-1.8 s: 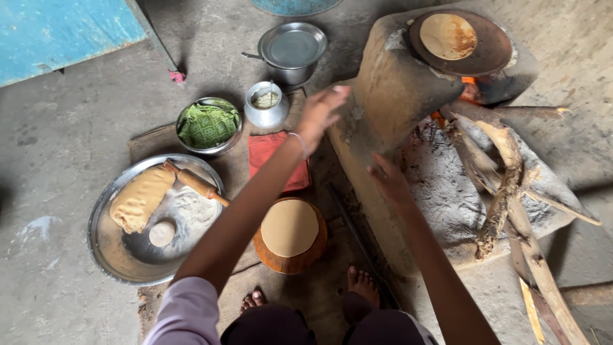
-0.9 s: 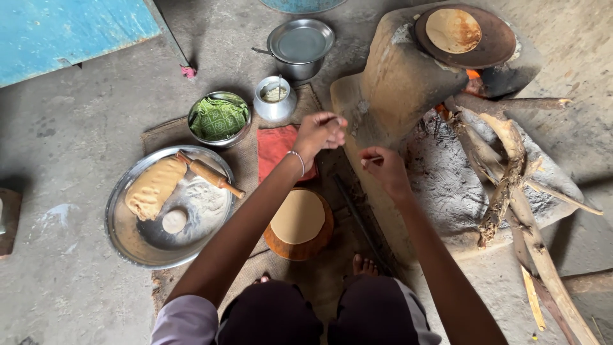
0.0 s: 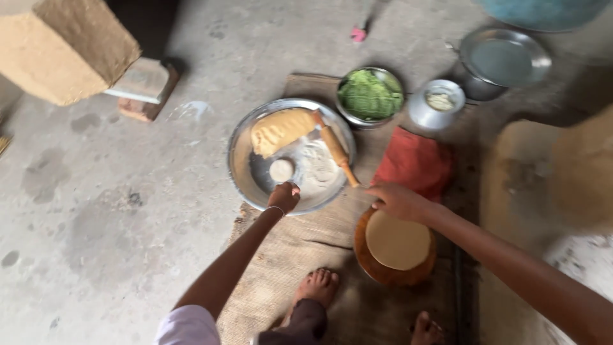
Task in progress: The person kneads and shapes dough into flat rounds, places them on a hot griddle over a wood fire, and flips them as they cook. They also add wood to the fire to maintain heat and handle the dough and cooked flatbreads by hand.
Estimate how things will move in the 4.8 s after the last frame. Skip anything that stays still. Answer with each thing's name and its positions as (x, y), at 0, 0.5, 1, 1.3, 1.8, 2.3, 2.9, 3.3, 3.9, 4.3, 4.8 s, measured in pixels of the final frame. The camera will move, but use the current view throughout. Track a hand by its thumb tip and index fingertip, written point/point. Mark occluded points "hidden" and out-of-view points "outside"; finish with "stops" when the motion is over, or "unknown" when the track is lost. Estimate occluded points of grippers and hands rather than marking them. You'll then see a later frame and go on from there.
small floured dough ball: (282, 171) (282, 171) (292, 145) (290, 151) (290, 154) (290, 157) (294, 148) (292, 152) (299, 145) (299, 151) (303, 148)
left hand: (299, 193)/(300, 190) (294, 168)/(292, 170) (300, 149)/(296, 141) (297, 168)/(295, 149) (286, 151)/(293, 144) (289, 160)/(288, 159) (307, 169)/(300, 145) (292, 156)/(287, 142) (309, 162)/(297, 141) (296, 144)/(292, 143) (303, 148)/(301, 143)
right hand: (375, 204)/(370, 192) (330, 209)/(322, 185) (331, 209)/(323, 183) (331, 211)/(323, 186) (330, 210)/(321, 187) (333, 211)/(322, 189) stops

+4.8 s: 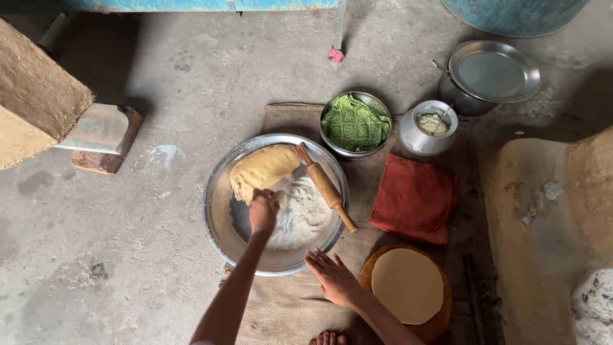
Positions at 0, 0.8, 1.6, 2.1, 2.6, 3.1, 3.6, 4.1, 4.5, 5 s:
small floured dough ball: (276, 203) (269, 218) stops
left hand: (276, 202)/(273, 196) (412, 230)/(411, 226) outside outside outside outside outside outside outside outside
right hand: (324, 283)/(306, 257) (424, 273)/(410, 247) outside outside outside outside outside outside outside outside

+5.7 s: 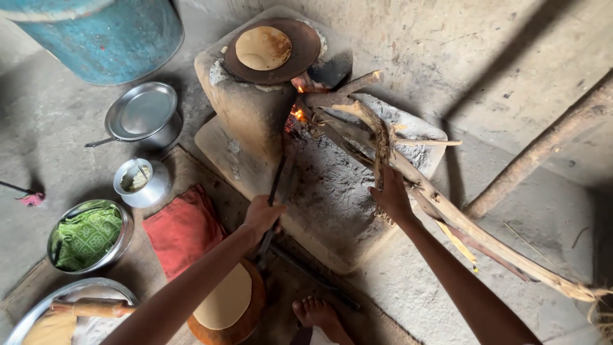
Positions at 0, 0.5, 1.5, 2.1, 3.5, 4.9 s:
long metal tongs: (272, 199) (300, 149) (301, 142) (293, 152) (297, 170) (300, 141)
curved branch with rough bark: (383, 144) (385, 130) (383, 120) (382, 124) (390, 135) (384, 126)
left hand: (285, 204)/(276, 208) (315, 158)/(301, 150) (312, 151)/(303, 147) (301, 170)/(298, 170) (304, 177)/(301, 181) (310, 150)/(300, 143)
right hand: (368, 187)/(382, 162) (374, 179)/(383, 150) (372, 178)/(384, 149) (373, 180)/(385, 151) (367, 179)/(371, 164) (375, 180)/(369, 158)

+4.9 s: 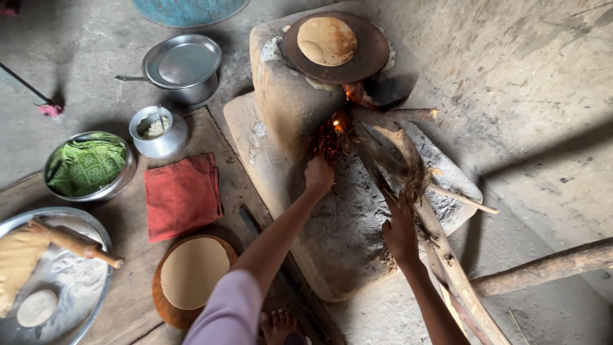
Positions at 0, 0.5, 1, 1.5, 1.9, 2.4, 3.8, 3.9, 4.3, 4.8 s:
long metal tongs: (321, 153) (302, 189) (302, 187) (300, 184) (299, 183) (300, 181) (315, 158) (317, 158) (303, 176) (306, 170)
curved branch with rough bark: (416, 171) (411, 179) (416, 173) (424, 185) stops
short forked log with cut end: (393, 115) (393, 115) (376, 117) (397, 124) stops
short reddish-brown stick: (379, 180) (379, 180) (379, 180) (379, 180) (379, 180) (374, 188) (374, 190) (377, 189) (381, 197) (382, 201)
left hand: (328, 166)/(319, 156) (309, 199)/(298, 195) (308, 195)/(299, 204) (306, 189)/(298, 202) (307, 189)/(298, 201) (306, 187)/(301, 198) (327, 170)/(316, 165) (324, 169)/(315, 163) (309, 189)/(305, 194) (303, 186)/(301, 181)
right hand: (386, 223)/(388, 198) (384, 215)/(410, 205) (389, 215)/(417, 197) (397, 224)/(416, 211) (389, 214)/(419, 209) (374, 194)/(376, 177) (372, 209)/(371, 199) (375, 211)/(373, 201) (376, 217)/(374, 208) (377, 218)/(375, 209)

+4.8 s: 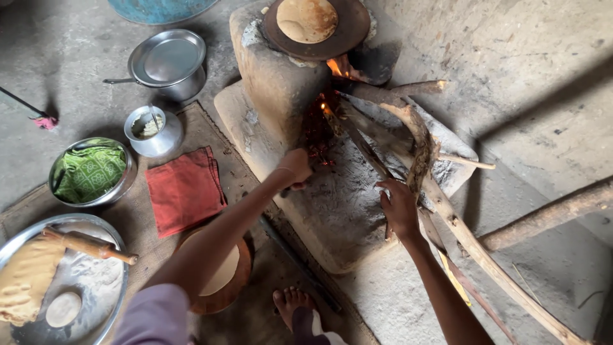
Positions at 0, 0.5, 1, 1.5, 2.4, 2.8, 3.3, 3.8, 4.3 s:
long metal tongs: (306, 151) (304, 157) (300, 164) (311, 178) (349, 210) (355, 213) (356, 210) (365, 218) (365, 218)
long thick pale branch: (454, 223) (454, 223) (454, 223) (454, 223) (454, 223) (454, 223) (454, 223) (454, 223) (448, 211)
short reddish-brown stick: (385, 174) (383, 179) (380, 179) (377, 182) (388, 189) stops
left hand: (305, 168)/(303, 163) (309, 172)/(300, 181) (297, 178)/(296, 172) (312, 185)/(306, 190) (314, 243)/(317, 229) (300, 235)/(305, 222) (302, 229)/(307, 218) (312, 218)/(315, 221) (355, 221)/(360, 223)
right hand: (382, 193)/(378, 184) (383, 196)/(378, 187) (383, 197)/(379, 190) (376, 200)/(373, 194) (355, 233)/(356, 218) (363, 240)/(371, 228) (365, 233)/(373, 217) (397, 234)/(392, 227) (432, 203)/(432, 195)

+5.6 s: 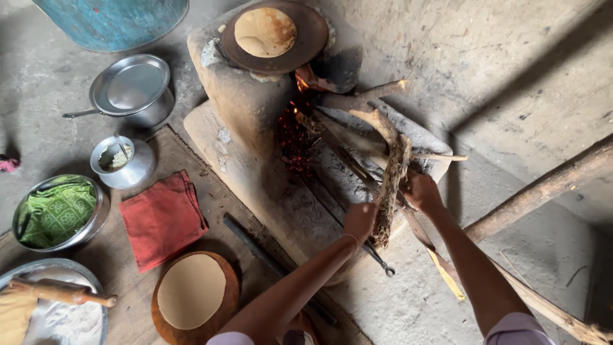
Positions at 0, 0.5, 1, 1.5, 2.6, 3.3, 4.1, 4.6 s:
curved branch with rough bark: (397, 153) (397, 153) (397, 153) (397, 153) (397, 154) (405, 164) (410, 163) (402, 168)
long thin stick with yellow split: (414, 225) (407, 230) (399, 234) (408, 229) (402, 236) (399, 235) (416, 230) (401, 236)
long thick pale branch: (426, 199) (431, 199) (428, 206) (428, 208) (437, 213) (448, 223) (452, 235) (435, 238)
short forked log with cut end: (360, 99) (360, 99) (360, 99) (360, 99) (352, 112) (360, 117) (367, 112) (363, 119)
short reddish-brown stick: (374, 188) (368, 184) (373, 199) (389, 227) (380, 239) (369, 226) (379, 217) (367, 224)
left hand: (380, 208)/(381, 211) (377, 183)/(367, 183) (379, 192)/(362, 190) (392, 200)/(373, 200) (387, 208)/(371, 202) (371, 204)/(364, 204) (379, 196)/(376, 193) (378, 190)/(371, 199)
right hand: (401, 187)/(404, 176) (401, 185)/(403, 176) (401, 191)/(404, 185) (389, 192)/(400, 167) (402, 191)/(400, 173) (410, 193)/(405, 184) (415, 200)/(414, 181) (399, 207)/(401, 187)

